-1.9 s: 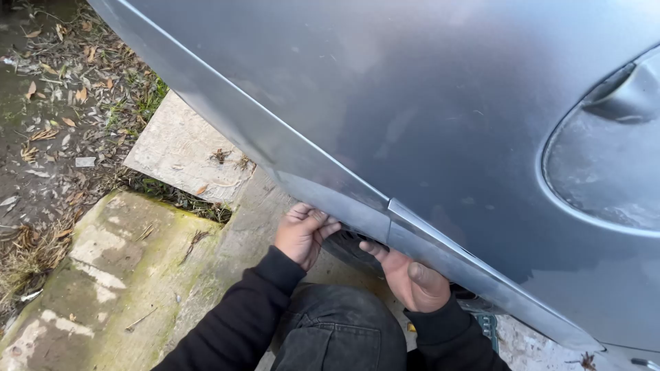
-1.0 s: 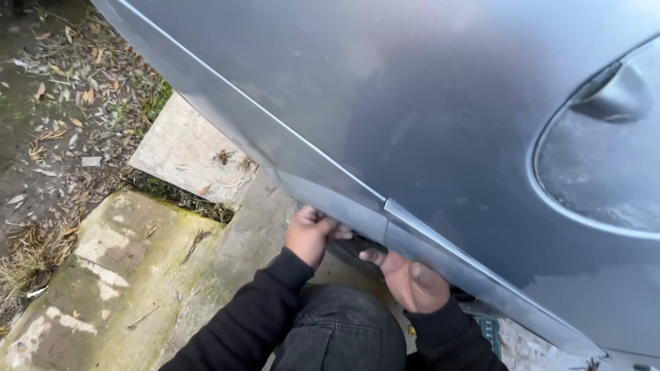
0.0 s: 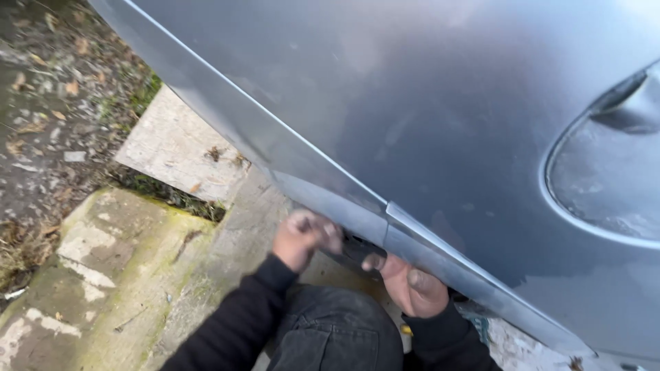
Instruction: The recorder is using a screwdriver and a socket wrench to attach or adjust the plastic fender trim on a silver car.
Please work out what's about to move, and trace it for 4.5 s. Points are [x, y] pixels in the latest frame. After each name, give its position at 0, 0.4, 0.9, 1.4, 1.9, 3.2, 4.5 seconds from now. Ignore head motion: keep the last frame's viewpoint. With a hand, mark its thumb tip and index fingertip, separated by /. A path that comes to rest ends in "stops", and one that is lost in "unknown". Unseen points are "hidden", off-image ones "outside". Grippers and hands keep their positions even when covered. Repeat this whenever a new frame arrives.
ratchet socket wrench with green and red handle: [358, 242] [364, 245] [371, 248] [391, 255] hidden hidden hidden
left hand: [328, 229]/[329, 226] [319, 210]/[325, 202] [365, 263]/[352, 263] [415, 230]/[379, 234] [429, 234]/[397, 238] [425, 224]/[391, 233] [388, 215]/[384, 216]
right hand: [413, 272]/[405, 232] [416, 269]/[408, 232] [410, 261]/[408, 233] [409, 256]/[408, 222] [420, 242]/[410, 219] [399, 248]/[402, 214] [406, 248]/[402, 246]

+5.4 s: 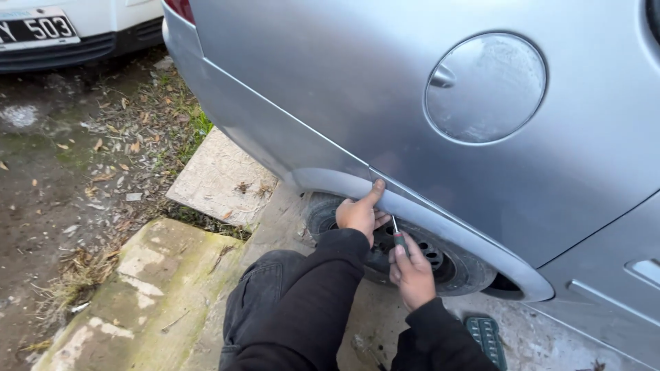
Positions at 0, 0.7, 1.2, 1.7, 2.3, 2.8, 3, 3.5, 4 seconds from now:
ratchet socket wrench with green and red handle: [398, 236] [416, 250] [443, 281] [454, 274] [451, 272] [457, 282] [448, 292] [511, 356] hidden
left hand: [380, 181]/[375, 194] [373, 184]/[370, 181] [374, 184]/[370, 179] [374, 184]/[376, 186] [424, 220]/[421, 210] [426, 223]/[419, 210] [428, 223]/[422, 210] [408, 214]/[400, 199] [411, 216]/[408, 203]
right hand: [399, 248]/[397, 231] [423, 257]/[409, 253] [452, 289]/[437, 283] [458, 284]/[447, 274] [450, 282]/[444, 271] [448, 292]/[450, 282] [442, 307]/[442, 297] [498, 359]/[503, 346] outside

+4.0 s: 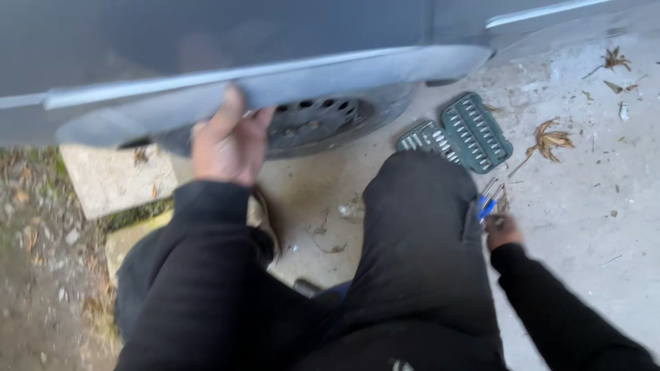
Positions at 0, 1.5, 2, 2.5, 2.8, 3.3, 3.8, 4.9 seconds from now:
right hand: [485, 220]/[490, 219] [342, 252]/[339, 249] [350, 247]/[348, 243] [394, 224]/[392, 217] [467, 186]/[469, 178] [286, 80]/[280, 70] [289, 67]/[284, 49] [271, 78]/[262, 41]

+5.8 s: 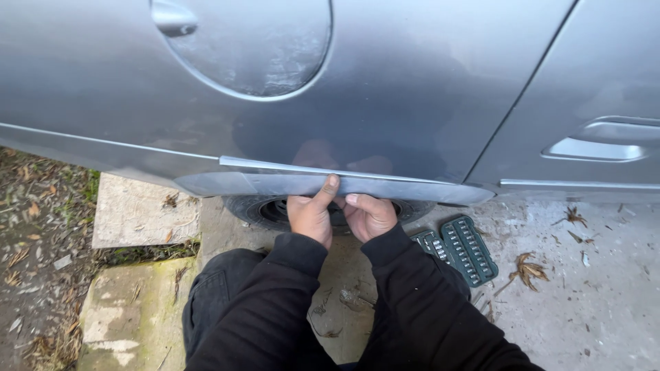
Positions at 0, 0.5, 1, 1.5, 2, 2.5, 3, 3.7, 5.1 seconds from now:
left hand: [335, 178]/[328, 170] [336, 178]/[327, 168] [337, 177]/[329, 169] [338, 179]/[332, 172] [338, 178]/[332, 171] [338, 179]/[334, 173] [339, 179]/[335, 175] [342, 177]/[340, 180] unknown
right hand: [353, 197]/[348, 175] [355, 201]/[348, 173] [355, 196]/[350, 174] [361, 198]/[354, 174] [363, 198]/[355, 174] [366, 199]/[356, 174] [376, 199]/[356, 172] [380, 193]/[359, 173] outside

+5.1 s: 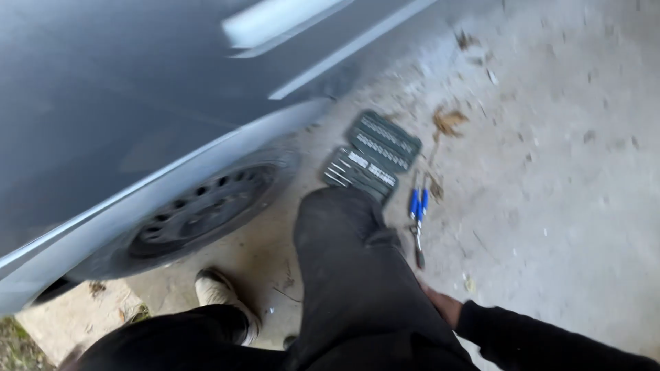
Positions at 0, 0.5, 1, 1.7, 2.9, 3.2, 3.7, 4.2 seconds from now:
ratchet socket wrench with green and red handle: [418, 247] [405, 266] [391, 251] [127, 317] [101, 267] [102, 283] [92, 275] [87, 283]
right hand: [419, 282]/[409, 281] [394, 291]/[398, 273] [392, 253]/[392, 239] [145, 296]/[136, 283] [60, 249]/[45, 220] [70, 250]/[63, 222] [22, 278]/outside [21, 275]/outside

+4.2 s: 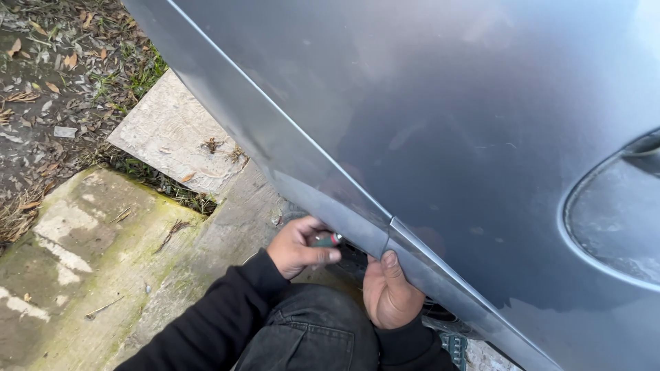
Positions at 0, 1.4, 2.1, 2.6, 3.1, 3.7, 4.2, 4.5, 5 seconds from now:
left hand: [335, 252]/[341, 232] [341, 222]/[346, 221] [342, 222]/[348, 221] [343, 220]/[348, 217] [346, 220]/[351, 217] [342, 217]/[346, 213] [349, 213]/[351, 210] [342, 234]/[342, 216] [334, 228]/[338, 215]
right hand: [390, 252]/[403, 228] [401, 259]/[414, 236] [408, 261]/[418, 236] [412, 264]/[417, 237] [427, 287]/[423, 241] [439, 299]/[416, 242] [427, 285]/[415, 240] [428, 286]/[411, 233] [421, 290]/[404, 243]

